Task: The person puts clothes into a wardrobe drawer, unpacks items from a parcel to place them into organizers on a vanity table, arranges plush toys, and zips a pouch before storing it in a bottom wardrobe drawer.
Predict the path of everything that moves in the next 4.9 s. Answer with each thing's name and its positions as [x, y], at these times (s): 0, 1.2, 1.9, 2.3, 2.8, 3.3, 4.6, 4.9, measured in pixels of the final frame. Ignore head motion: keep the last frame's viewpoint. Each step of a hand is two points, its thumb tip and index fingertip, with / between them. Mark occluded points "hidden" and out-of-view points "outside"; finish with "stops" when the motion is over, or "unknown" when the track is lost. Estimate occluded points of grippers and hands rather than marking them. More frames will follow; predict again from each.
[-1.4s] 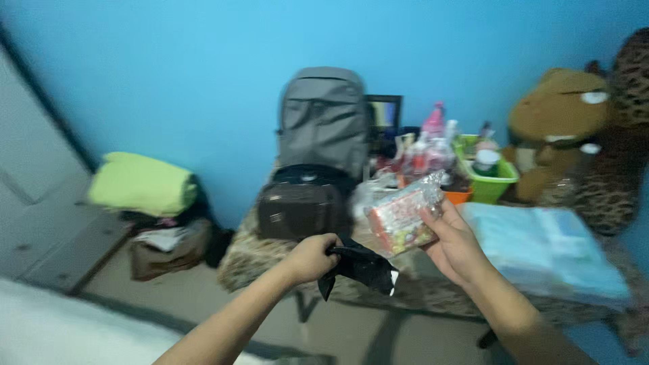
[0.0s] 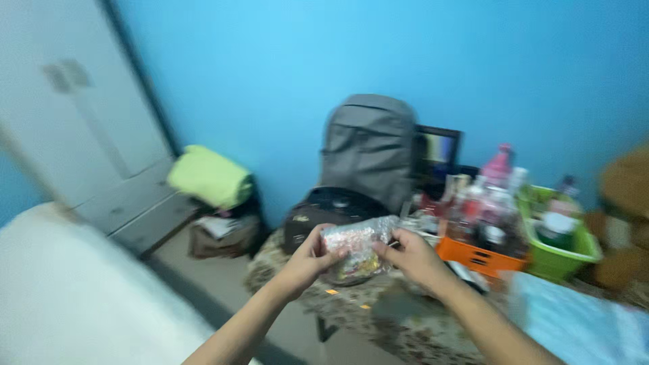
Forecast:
orange and white soap box: [353, 251] [128, 273] [64, 299] [64, 282] [73, 277] [69, 263] [115, 277] [163, 257]
clear bubble wrap sleeve: [360, 247] [120, 270] [59, 298] [65, 277] [62, 287] [62, 259] [125, 281] [173, 266]
left hand: [346, 249]/[342, 232] [102, 295]/[83, 290] [45, 302]/[38, 312] [41, 283]/[49, 293] [43, 290]/[63, 295] [57, 258]/[14, 273] [76, 249]/[85, 251] [129, 235]/[134, 243]
right hand: [376, 242]/[375, 238] [140, 276]/[142, 279] [75, 298]/[70, 283] [56, 323]/[74, 315] [78, 320]/[100, 310] [92, 257]/[95, 254] [128, 258]/[125, 267] [163, 244]/[173, 237]

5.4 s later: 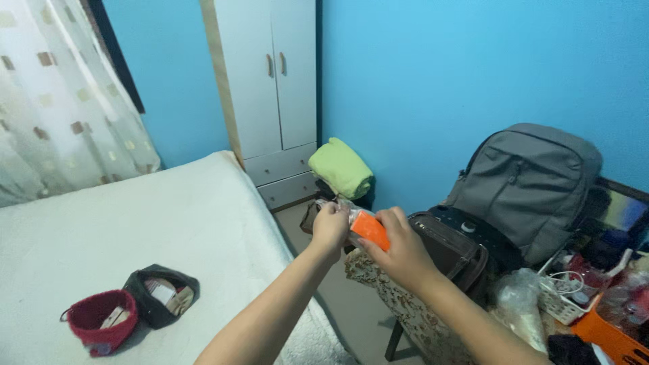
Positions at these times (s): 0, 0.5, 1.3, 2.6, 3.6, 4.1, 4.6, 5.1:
orange and white soap box: [370, 230] [464, 256] outside outside outside outside outside outside
clear bubble wrap sleeve: [350, 216] [445, 254] outside outside [616, 314] [614, 306] [613, 299] [613, 299]
left hand: [348, 203]/[349, 211] [422, 226]/[410, 230] outside outside [611, 328]/[605, 309] outside outside outside
right hand: [363, 242]/[378, 221] [449, 265]/[467, 252] outside outside outside outside outside outside

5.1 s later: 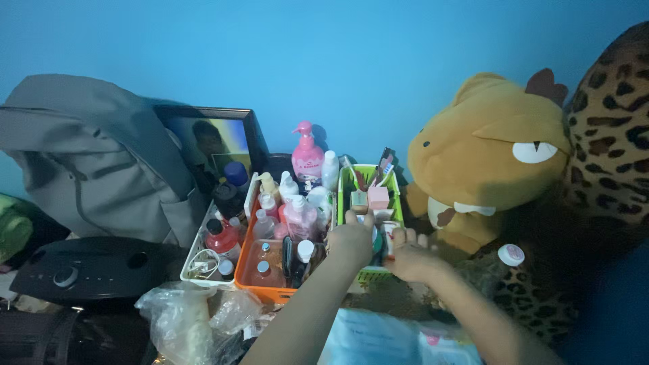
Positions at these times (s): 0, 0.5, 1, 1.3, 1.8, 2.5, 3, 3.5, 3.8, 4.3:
black plastic parcel mailer: [260, 330] [260, 330] [260, 330] [260, 330] [260, 330] [260, 330] [272, 342] [241, 278] [279, 288] outside
orange and white soap box: [390, 241] [396, 239] [395, 237] [395, 235] [411, 255] stops
clear bubble wrap sleeve: [237, 312] [237, 312] [237, 312] [237, 312] [244, 320] [253, 329] [249, 318] [209, 204] [248, 255] hidden
translucent plastic bag: [180, 322] [180, 322] [180, 322] [180, 322] [180, 322] [180, 322] [180, 322] [204, 341] [193, 364] outside
left hand: [362, 247]/[368, 210] [363, 246]/[369, 209] [362, 239]/[367, 205] [366, 241]/[369, 205] [354, 211]/[341, 176] outside/[180, 349] outside [196, 298]/[197, 274] [157, 327]/[168, 314] outside/[120, 359]
right hand: [388, 263]/[399, 230] [400, 258]/[396, 217] [399, 257]/[397, 213] [398, 258]/[398, 208] [407, 182]/[404, 164] [280, 342]/[278, 317] [293, 317]/[269, 308] [231, 252]/[227, 237] [249, 233]/[242, 256] outside

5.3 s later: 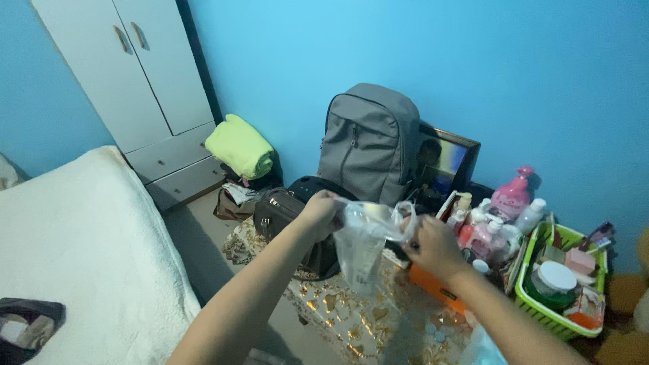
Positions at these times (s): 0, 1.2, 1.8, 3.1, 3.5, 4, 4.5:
black plastic parcel mailer: [401, 253] [283, 248] hidden [413, 254] [402, 270] [386, 263] hidden
translucent plastic bag: [363, 241] [274, 206] [305, 253] [410, 283] [393, 274] [384, 273] [385, 262]
left hand: [345, 204]/[339, 199] [261, 178]/[267, 176] [304, 234]/[310, 235] [397, 276]/[401, 266] [398, 283]/[392, 258] [381, 273]/[391, 258] [370, 248]/[372, 243]
right hand: [401, 244]/[403, 225] [281, 236]/[279, 218] [333, 254]/[324, 246] [419, 251]/[426, 236] [402, 281]/[398, 273] [394, 298]/[395, 280] [409, 258]/[389, 246]

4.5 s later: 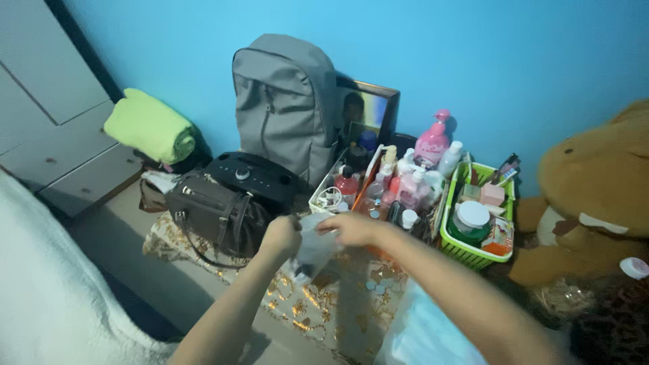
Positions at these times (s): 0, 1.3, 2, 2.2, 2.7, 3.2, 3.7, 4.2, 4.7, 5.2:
translucent plastic bag: [312, 248] [302, 213] hidden hidden hidden hidden hidden hidden hidden hidden
clear bottle with white and pink cap: [578, 296] [531, 276] [543, 196] [531, 183] [511, 183] [497, 186] [504, 180] [499, 186] [501, 178] [504, 170]
brown dinosaur plush toy: [593, 198] [593, 198] [582, 162] [590, 158] [583, 163] [582, 162] [603, 154] [608, 151] [602, 153] [602, 144]
left hand: [297, 233]/[300, 226] [491, 195]/[474, 198] [547, 137]/[533, 153] [557, 126]/[536, 144] [552, 137]/[531, 150] [555, 135]/[549, 140] [571, 123]/[569, 135] [565, 133]/[550, 145] [578, 140]/[548, 123] [582, 125]/[542, 107]
right hand: [336, 239]/[315, 230] [532, 268]/[544, 257] [536, 202]/[549, 193] [520, 189]/[538, 181] [504, 184]/[518, 180] [494, 181]/[504, 180] [497, 165]/[508, 167] [498, 171]/[513, 170] [496, 170]/[507, 167] [503, 169]/[513, 162]

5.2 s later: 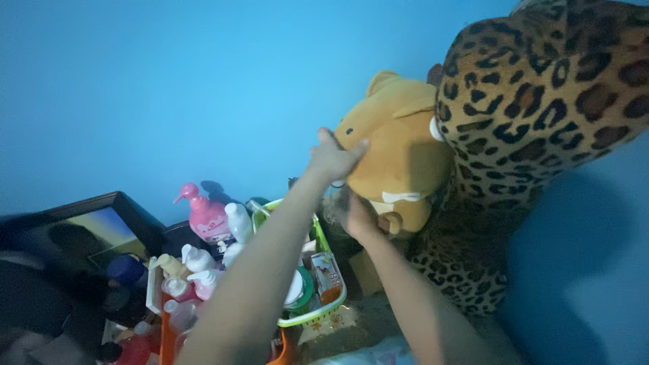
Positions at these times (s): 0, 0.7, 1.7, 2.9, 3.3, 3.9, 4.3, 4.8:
clear bottle with white and pink cap: [336, 206] [329, 216] [322, 222] hidden [354, 253] stops
brown dinosaur plush toy: [393, 154] [374, 161] [362, 170] [385, 178] [418, 203] stops
leopard print bone-shaped pillow: [507, 157] [507, 157] [507, 157] [542, 201] [485, 183] [470, 185] [472, 183] [505, 171]
left hand: [367, 145]/[326, 135] [323, 154]/[312, 160] [328, 202]/[315, 185] [363, 206]/[337, 174] [428, 179]/[424, 147] [473, 247]/[423, 187] [469, 234]/[424, 185] [416, 297]/[395, 279]
right hand: [336, 203]/[341, 188] [352, 246]/[347, 239] [364, 277]/[354, 254] [503, 295]/[519, 295] [482, 227]/[520, 179] [468, 239]/[521, 204] [472, 239]/[516, 196] [473, 350]/[488, 353]

